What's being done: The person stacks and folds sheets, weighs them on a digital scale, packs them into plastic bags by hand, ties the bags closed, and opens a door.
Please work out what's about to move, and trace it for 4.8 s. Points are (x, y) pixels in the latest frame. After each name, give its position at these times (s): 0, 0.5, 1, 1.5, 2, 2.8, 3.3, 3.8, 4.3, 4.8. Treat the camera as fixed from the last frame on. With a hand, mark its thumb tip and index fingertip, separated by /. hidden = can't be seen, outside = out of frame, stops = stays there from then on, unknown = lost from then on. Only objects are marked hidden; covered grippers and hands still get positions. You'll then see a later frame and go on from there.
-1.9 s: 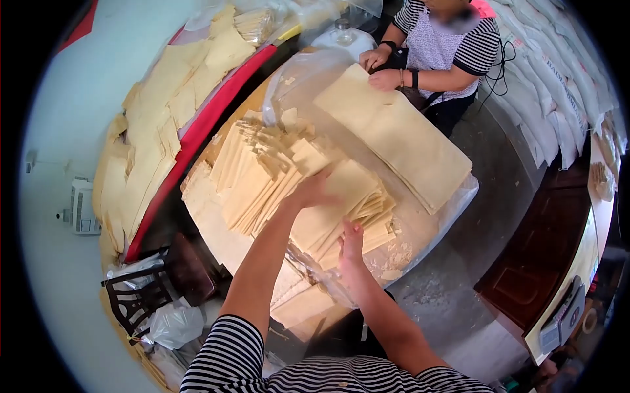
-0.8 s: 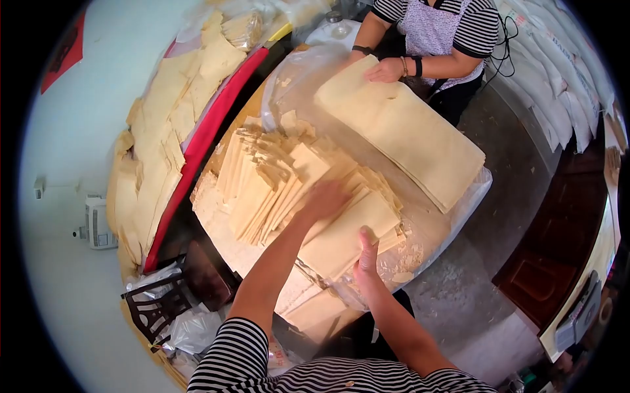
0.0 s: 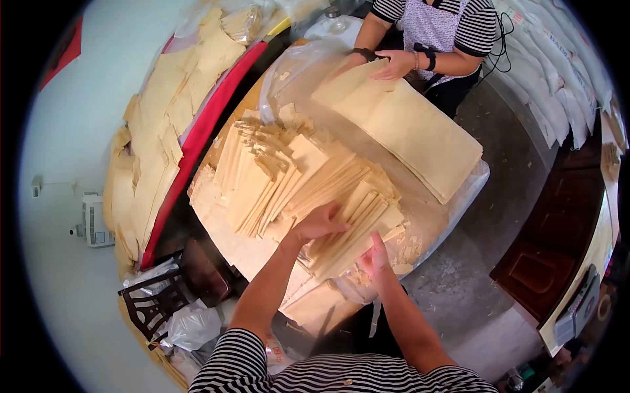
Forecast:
stack of folded yellow sheets: (349, 232) (343, 271) (319, 305) (327, 296) (373, 305) (591, 323) (585, 302) (586, 314) stops
stack of folded yellow sheets: hidden hidden hidden hidden hidden hidden hidden (370, 253) (353, 238) (348, 238)
left hand: (347, 227)/(343, 206) (329, 267)/(331, 249) (323, 312)/(310, 283) (327, 304)/(323, 285) (355, 286)/(367, 275) (562, 347)/(570, 327) (451, 305)/(445, 294) (375, 275)/(365, 259) (345, 228)/(341, 209) (340, 227)/(336, 210)
right hand: (376, 228)/(361, 222) (355, 266)/(352, 256) (334, 309)/(336, 282) (336, 305)/(339, 285) (379, 336)/(392, 310) (581, 337)/(585, 327) (579, 318)/(582, 316) (485, 303)/(485, 295) (360, 213)/(360, 217) (357, 205)/(358, 211)

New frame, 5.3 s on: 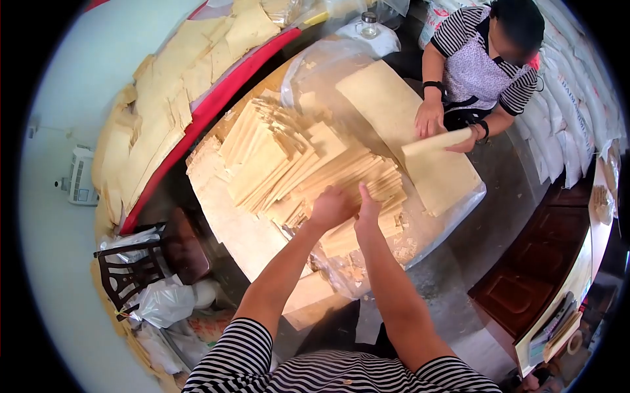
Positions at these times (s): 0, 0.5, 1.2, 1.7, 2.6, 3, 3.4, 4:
stack of folded yellow sheets: (358, 224) (370, 224) (431, 306) (535, 347) (560, 341) stops
stack of folded yellow sheets: hidden hidden hidden hidden hidden hidden (370, 236) (355, 224)
left hand: (352, 210)/(349, 195) (354, 214)/(348, 197) (433, 271)/(433, 259) (541, 331)/(542, 320) (477, 318)/(475, 314) (424, 294)/(422, 291) (370, 274)/(367, 268) (311, 274)/(311, 271)
right hand: (361, 183)/(364, 187) (383, 229)/(385, 216) (431, 299)/(439, 278) (514, 358)/(519, 348) (553, 349)/(555, 349) (494, 361)/(492, 361) (410, 263)/(405, 263) (356, 190)/(361, 192)

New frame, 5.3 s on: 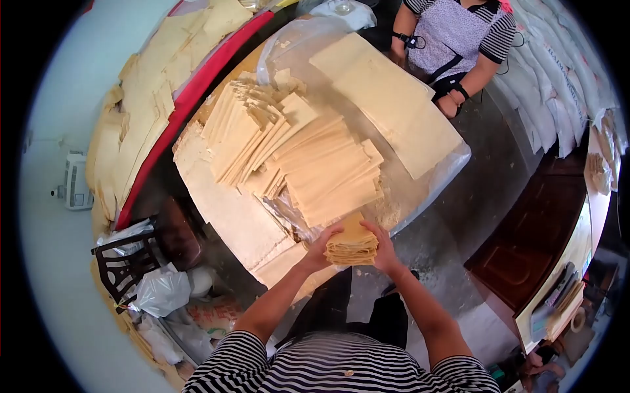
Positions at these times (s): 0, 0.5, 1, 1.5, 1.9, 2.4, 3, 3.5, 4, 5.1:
stack of folded yellow sheets: (351, 244) (396, 247) (532, 311) (566, 310) stops
left hand: (345, 254)/(343, 229) (391, 231)/(391, 218) (537, 312)/(539, 297) (507, 314)/(505, 303) (484, 305)/(481, 296) (465, 314)/(463, 307) (452, 313)/(451, 305) (393, 317)/(392, 310) (289, 314)/(289, 310) (199, 331)/(200, 329)
right hand: (357, 249)/(364, 225) (404, 271)/(412, 247) (525, 331)/(532, 319) (564, 319)/(563, 317) (565, 322)/(567, 324) (566, 322)/(568, 323) (565, 309)/(570, 304) (415, 343)/(413, 334) (331, 345)/(329, 337) (142, 317)/(142, 315)

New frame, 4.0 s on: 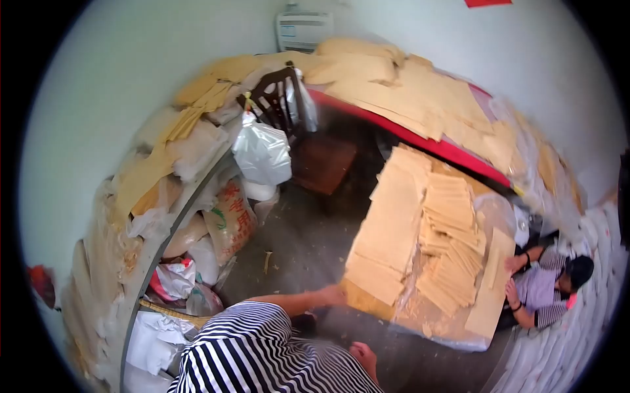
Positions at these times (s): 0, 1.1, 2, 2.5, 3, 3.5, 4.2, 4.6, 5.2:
clear plastic bag: hidden (246, 132) (266, 155) (299, 175) (334, 304) (377, 391) outside outside outside
left hand: (345, 301)/(344, 299) (251, 207)/(252, 208) (253, 171)/(254, 172) (299, 187)/(299, 189) (350, 326)/(350, 329) outside outside outside unknown
right hand: (352, 348)/(356, 342) (256, 134)/(257, 135) (282, 157)/(283, 158) (290, 203)/(295, 200) (338, 339)/(344, 338) outside outside unknown

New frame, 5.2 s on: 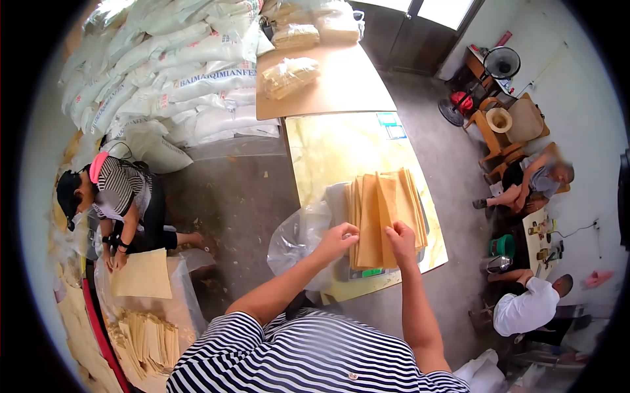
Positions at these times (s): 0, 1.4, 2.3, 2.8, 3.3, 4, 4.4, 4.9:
clear plastic bag: (298, 242) (299, 238) (301, 236) (306, 218) (314, 195) (324, 169) (337, 166) (330, 185)
left hand: (357, 237)/(356, 233) (343, 214)/(351, 214) (356, 209)/(357, 204) (358, 186)/(353, 178) (369, 182)/(368, 180) (387, 190)/(382, 182) (390, 201)/(386, 195) (374, 216)/(365, 208)
right hand: (386, 229)/(388, 229) (338, 234)/(348, 215) (377, 211)/(378, 210) (397, 215)/(396, 215) (391, 208)/(393, 201) (390, 200)/(394, 189) stops

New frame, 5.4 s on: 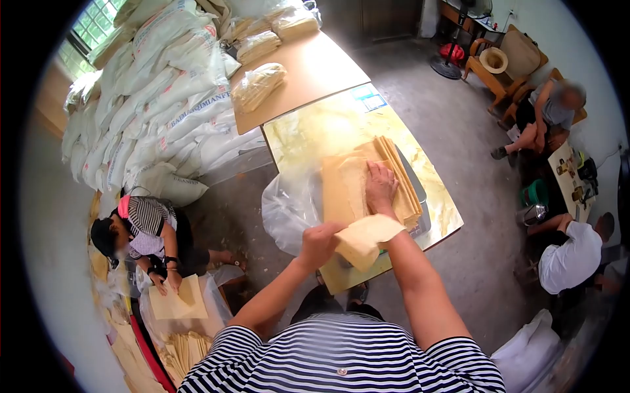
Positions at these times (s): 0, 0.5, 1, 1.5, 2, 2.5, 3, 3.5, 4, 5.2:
stack of folded yellow sheets: (402, 180) (402, 180) (402, 180) (402, 180) (402, 180) (402, 180) (402, 180) (402, 180) (402, 180) (412, 166)
stack of folded yellow sheets: (356, 192) (360, 197) (338, 209) (354, 198) (364, 197) (347, 203) (346, 203) (346, 203) (347, 205) (347, 196)
clear plastic bag: (290, 211) (266, 270) (247, 335) (234, 347) (261, 232) (278, 231) (269, 242) (247, 218) (281, 225) (280, 236)
torn strip of yellow sheet: (367, 239) (237, 284) (203, 334) (178, 337) stops
left hand: (340, 233)/(341, 229) (234, 288)/(236, 287) (209, 344)/(211, 344) (225, 317)/(227, 315) (313, 237)/(312, 230) (334, 227)/(334, 225) (276, 198)/(279, 193) (233, 221)/(241, 204) (342, 201)/(325, 186) (346, 201)/(322, 187)
right hand: (371, 174)/(369, 162) (371, 173)/(369, 163) (341, 201)/(339, 183) (372, 237)/(385, 224) (397, 229)/(412, 219) (341, 233)/(343, 213) (289, 227)/(288, 210) (336, 194)/(347, 171) (358, 196)/(377, 185) (417, 166)/(414, 157)

